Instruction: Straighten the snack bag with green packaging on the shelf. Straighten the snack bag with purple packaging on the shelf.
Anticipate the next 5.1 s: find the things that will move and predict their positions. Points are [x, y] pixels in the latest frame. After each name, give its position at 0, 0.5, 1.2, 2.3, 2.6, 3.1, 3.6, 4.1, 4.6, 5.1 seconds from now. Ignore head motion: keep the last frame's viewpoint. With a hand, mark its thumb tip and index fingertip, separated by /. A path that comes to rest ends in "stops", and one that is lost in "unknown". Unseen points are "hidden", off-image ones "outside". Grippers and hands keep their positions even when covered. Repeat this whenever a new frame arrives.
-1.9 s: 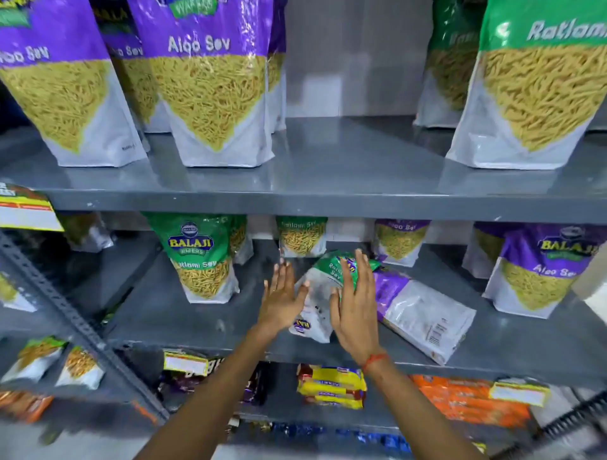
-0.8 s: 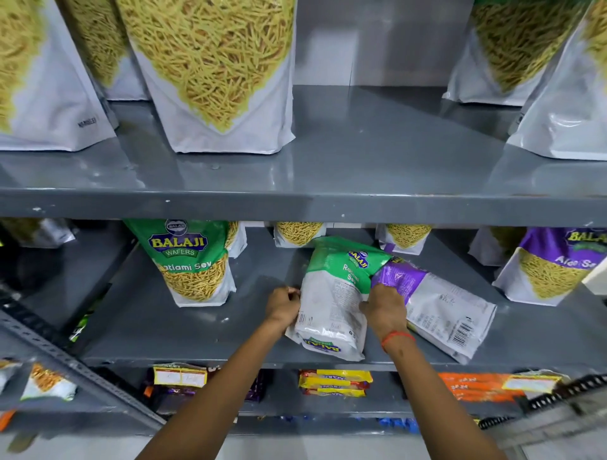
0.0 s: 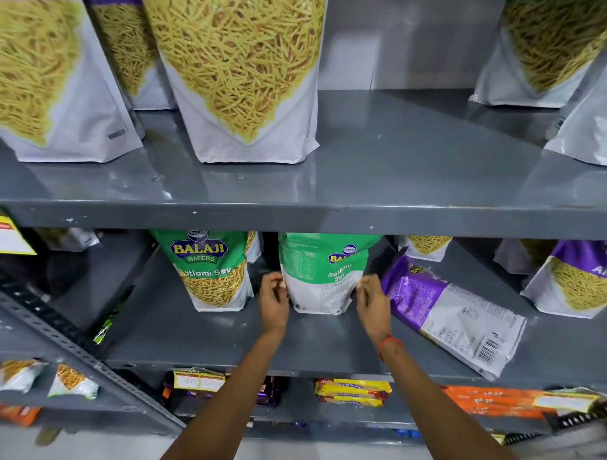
purple Balaji Aloo Sev bag: [453, 314] [453, 314] [453, 314] [439, 312] [441, 301] [461, 269] [454, 272] [448, 272] [466, 265] [466, 265]
left hand: [285, 285]/[283, 281] [343, 307]/[302, 285] [302, 295]/[301, 280] [421, 325]/[423, 332] [427, 314]/[430, 321] [441, 280]/[423, 271] [489, 300]/[436, 290] [436, 299]/[426, 278] [553, 303]/[528, 270] [564, 310]/[544, 283]
right hand: [361, 288]/[361, 287] [362, 314]/[341, 298] [338, 306]/[345, 279] [470, 292]/[473, 304] [477, 289]/[467, 291] [497, 294]/[492, 282] [479, 317]/[468, 304] [462, 310]/[470, 282] [565, 300]/[574, 272] outside/[603, 284]

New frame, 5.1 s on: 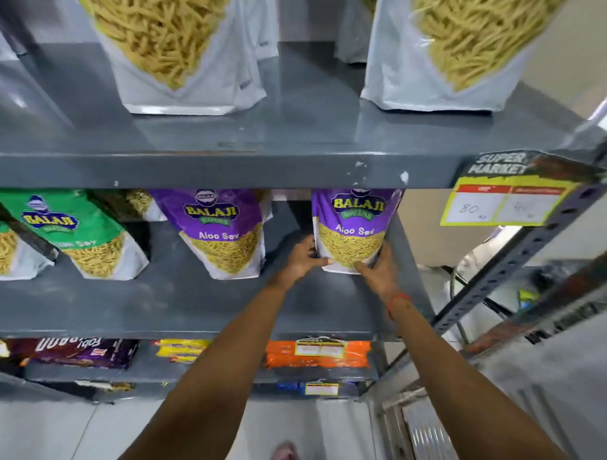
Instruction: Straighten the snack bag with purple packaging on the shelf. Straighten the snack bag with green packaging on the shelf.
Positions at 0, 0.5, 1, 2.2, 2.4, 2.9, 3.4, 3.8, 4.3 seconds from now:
green Balaji Ratlami Sev bag: [79, 232] [79, 232] [79, 232] [79, 232] [79, 232] [79, 232] [115, 233] [88, 267] [29, 271]
purple Balaji Aloo Sev bag: [218, 230] [218, 230] [218, 230] [237, 253] [233, 262] [241, 268] stops
purple Balaji Aloo Sev bag: [353, 226] [362, 250] [366, 257] [408, 278] stops
left hand: [327, 267]/[324, 243] [344, 310]/[329, 288] [347, 319]/[331, 293] [208, 304]/[202, 298] [204, 317]/[201, 302] [107, 281]/[79, 247] [90, 288]/[91, 261] [58, 319]/[64, 302] [28, 316]/[22, 284]
right hand: [350, 261]/[371, 242] [363, 310]/[379, 277] [365, 320]/[386, 285] [249, 308]/[260, 280] [245, 319]/[253, 290] [128, 298]/[130, 270] [131, 279]/[150, 257] [102, 313]/[118, 294] [57, 315]/[82, 288]

